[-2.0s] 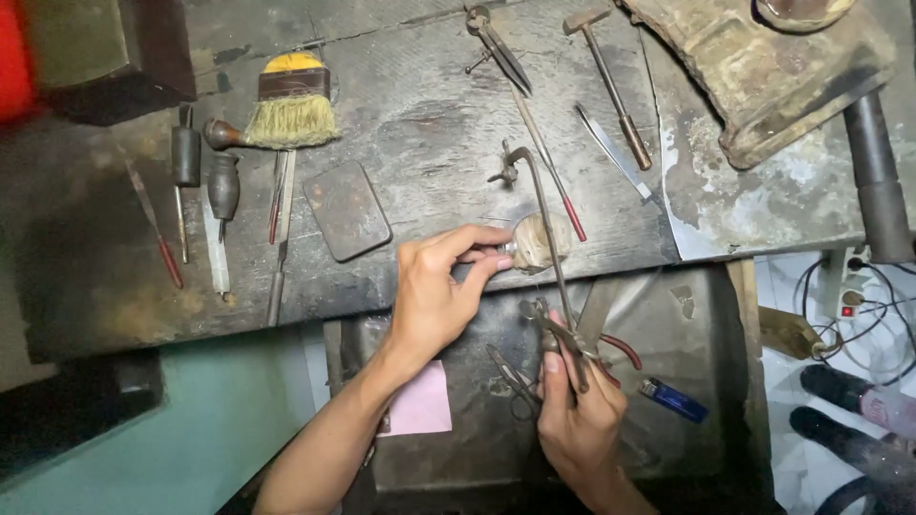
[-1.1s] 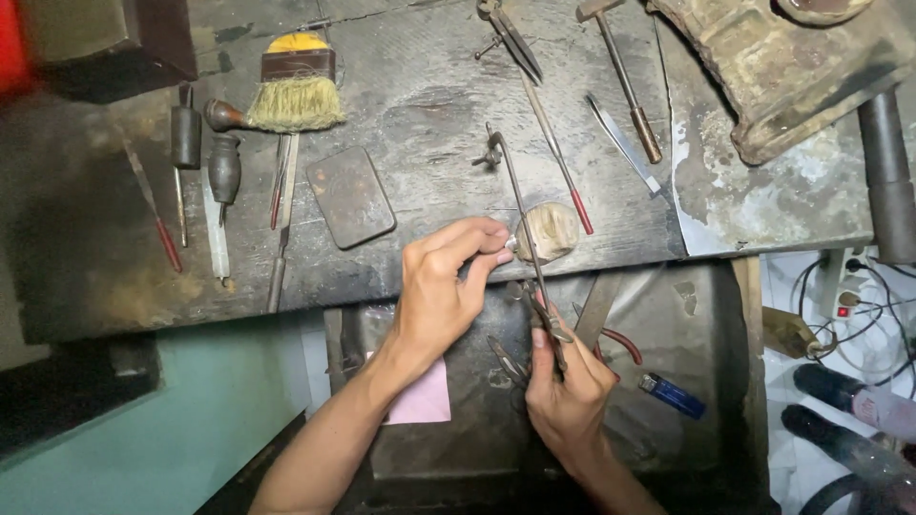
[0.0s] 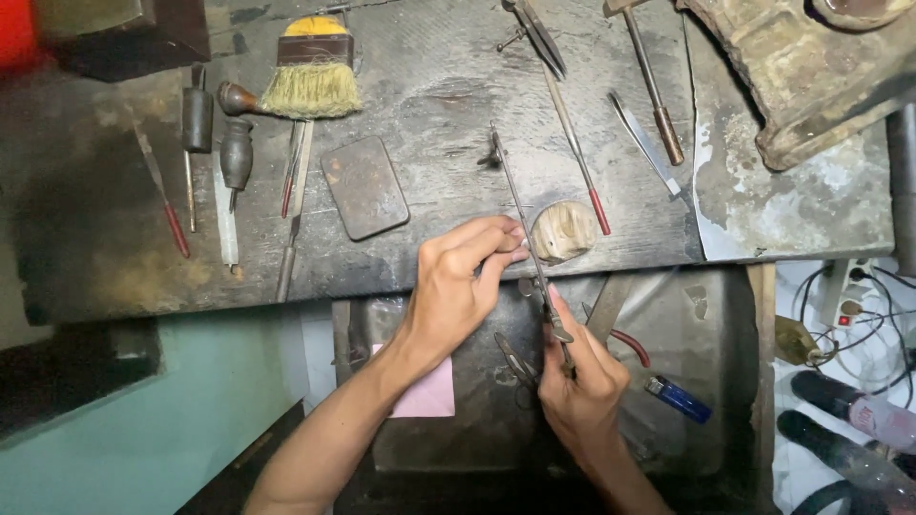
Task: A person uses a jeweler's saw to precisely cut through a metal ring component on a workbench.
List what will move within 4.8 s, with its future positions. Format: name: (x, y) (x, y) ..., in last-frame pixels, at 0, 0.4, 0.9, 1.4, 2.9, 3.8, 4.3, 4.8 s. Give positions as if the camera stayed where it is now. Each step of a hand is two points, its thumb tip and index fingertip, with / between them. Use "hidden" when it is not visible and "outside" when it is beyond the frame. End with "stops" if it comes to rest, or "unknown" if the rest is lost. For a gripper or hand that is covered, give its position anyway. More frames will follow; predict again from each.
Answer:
jeweler's saw: (535, 257) (539, 259) (541, 270) (543, 282) (552, 295) (535, 257) (558, 293) (535, 245)
right hand: (552, 329)/(552, 298) (549, 330)/(552, 299) (555, 342)/(556, 311) (563, 353)/(559, 326) (571, 368)/(568, 340) (560, 328)/(554, 296) (580, 385)/(578, 361) (555, 323)/(551, 302)

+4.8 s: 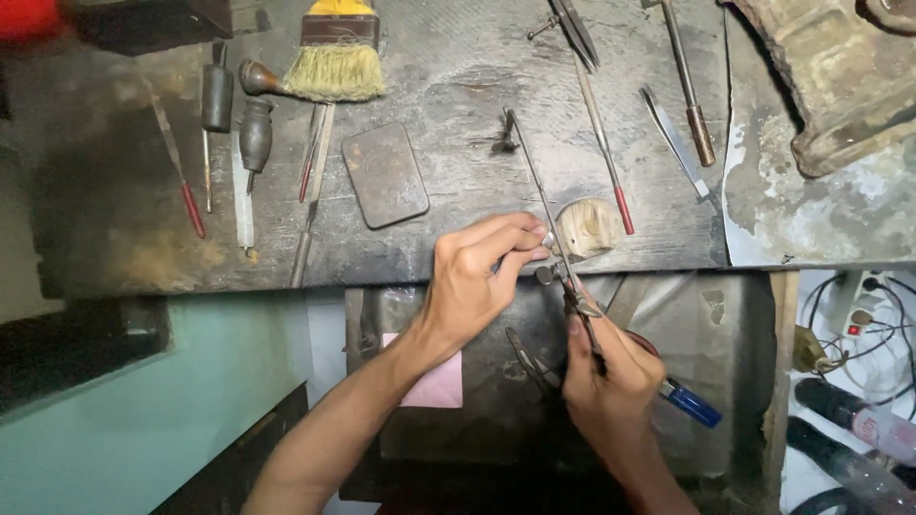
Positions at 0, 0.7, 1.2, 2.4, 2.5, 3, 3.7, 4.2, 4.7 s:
jeweler's saw: (558, 242) (559, 264) (580, 258) (568, 281) (574, 289) (570, 231) (566, 249) (592, 264) (539, 250)
left hand: (543, 245)/(536, 250) (540, 245)/(532, 251) (538, 245)/(536, 245) (538, 247)/(535, 247) (542, 249)/(536, 244) (547, 244)/(535, 250) (541, 243)/(536, 248) (544, 242)/(543, 232) (536, 241)/(536, 249)
right hand: (575, 322)/(571, 301) (582, 339)/(581, 307) (588, 343)/(584, 350) (586, 359)/(586, 328) (590, 367)/(589, 346) (580, 322)/(578, 290) (582, 333)/(577, 310) (601, 352)/(602, 352) (584, 320)/(580, 288)

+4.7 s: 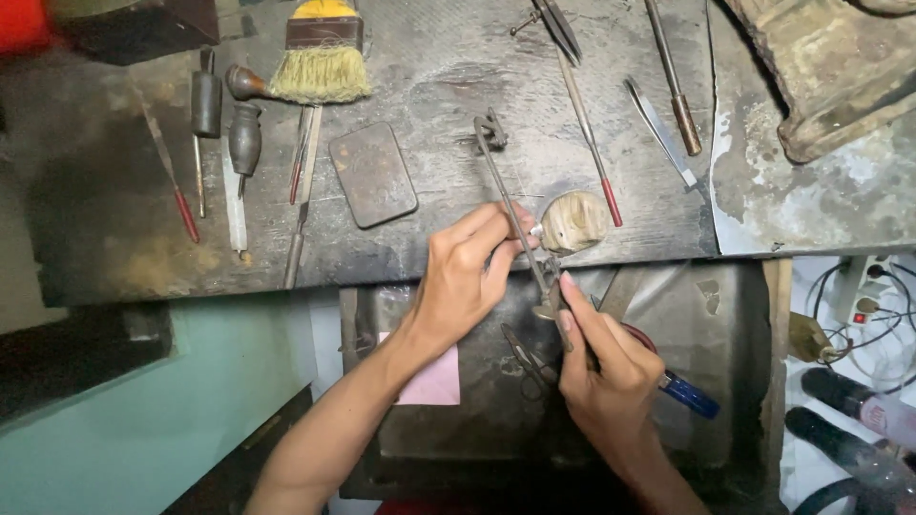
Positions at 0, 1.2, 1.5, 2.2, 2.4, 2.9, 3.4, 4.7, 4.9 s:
jeweler's saw: (524, 243) (561, 285) (559, 251) (540, 231) (538, 231) (551, 258) (564, 255) (553, 264) (563, 286)
right hand: (570, 312)/(566, 280) (578, 355)/(581, 331) (582, 335)/(587, 307) (569, 311)/(567, 278) (567, 309)/(566, 276) (571, 334)/(570, 307) (584, 341)/(589, 312) (567, 349)/(569, 326) (575, 365)/(572, 355)

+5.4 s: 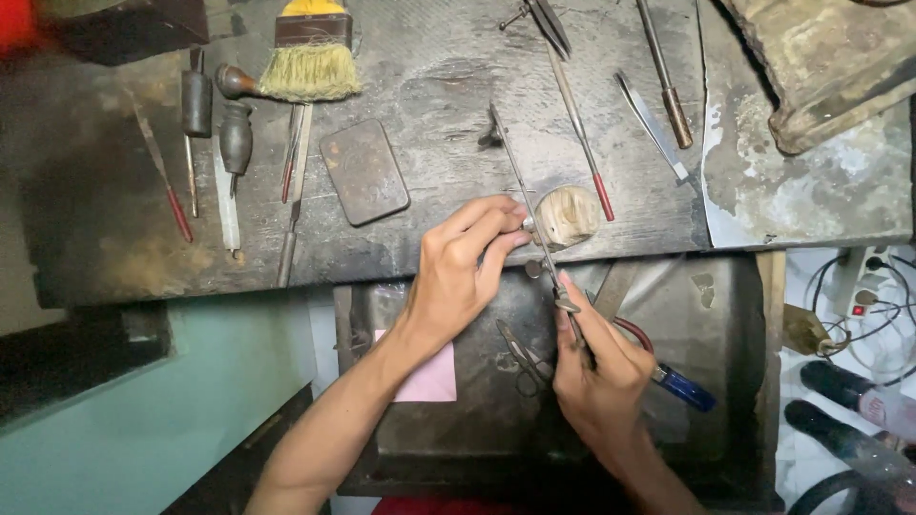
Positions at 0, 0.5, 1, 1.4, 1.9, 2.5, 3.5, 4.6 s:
jeweler's saw: (538, 233) (535, 231) (531, 230) (529, 230) (557, 270) (533, 231) (534, 240) (540, 233)
right hand: (565, 312)/(563, 279) (563, 309)/(561, 278) (563, 305)/(560, 274) (564, 306)/(560, 274) (575, 346)/(579, 322) (564, 310)/(562, 278) (569, 323)/(563, 287) (569, 313)/(570, 282)

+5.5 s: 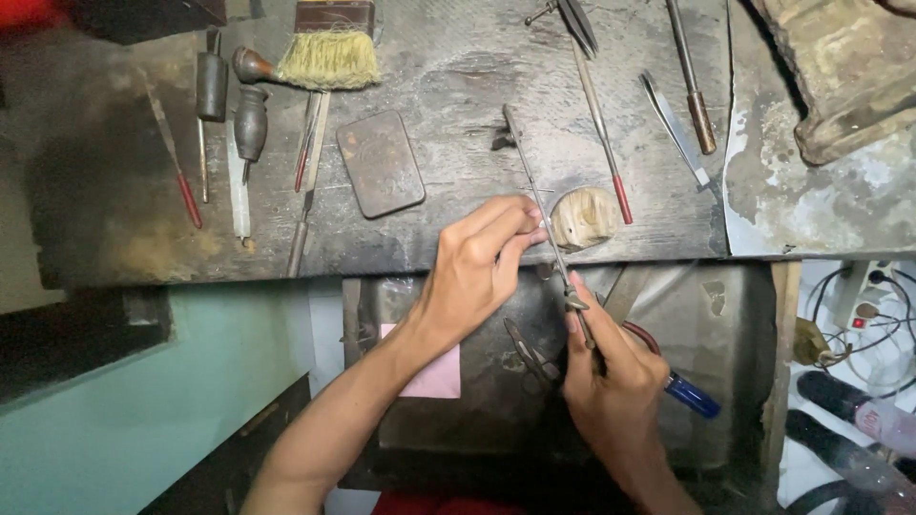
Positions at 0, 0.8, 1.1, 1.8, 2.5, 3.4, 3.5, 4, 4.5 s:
jeweler's saw: (550, 233) (564, 246) (555, 224) (549, 223) (568, 276) (547, 225) (545, 224) (556, 246) (573, 261)
left hand: (534, 229)/(534, 234) (539, 228)/(542, 216) (541, 229)/(537, 228) (539, 228)/(533, 232) (537, 227)/(534, 228) (541, 232)/(533, 235) (539, 231)/(531, 235) (532, 227)/(530, 233) (539, 226)/(539, 218)
right hand: (576, 317)/(574, 284) (586, 329)/(591, 305) (583, 309)/(583, 278) (577, 307)/(572, 281) (574, 357)/(584, 333) (576, 308)/(573, 276) (578, 310)/(574, 278) (583, 332)/(581, 297) (589, 347)/(590, 319)

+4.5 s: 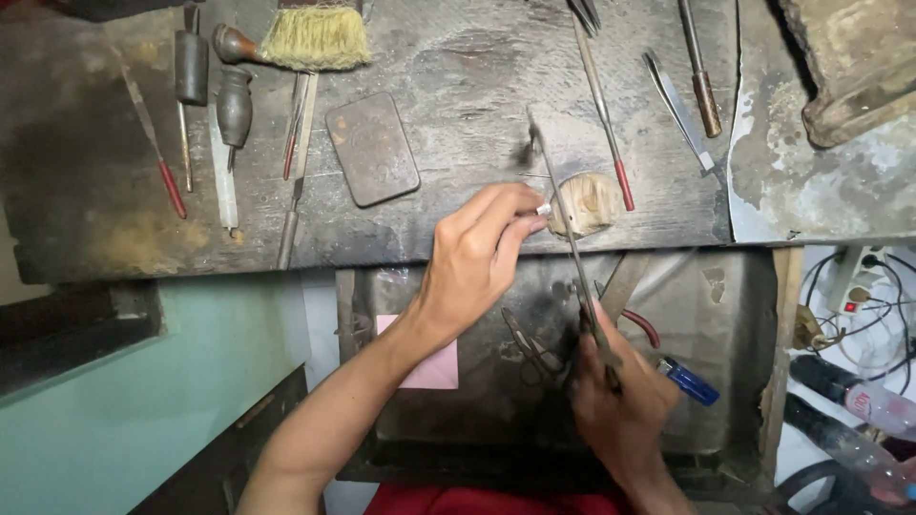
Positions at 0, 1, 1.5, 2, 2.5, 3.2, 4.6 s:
jeweler's saw: (574, 250) (548, 211) (560, 249) (563, 233) (550, 215) (554, 233) (553, 212)
left hand: (540, 215)/(540, 207) (536, 216)/(531, 224) (527, 215)/(529, 225) (539, 213)/(542, 217) (529, 218)/(534, 222) (528, 215)/(532, 224) (535, 214)/(537, 218)
right hand: (590, 339)/(591, 310) (579, 298)/(573, 268) (582, 326)/(584, 298) (593, 313)/(590, 283) (583, 298)/(579, 266) (579, 319)/(580, 284) (578, 297)/(578, 265)

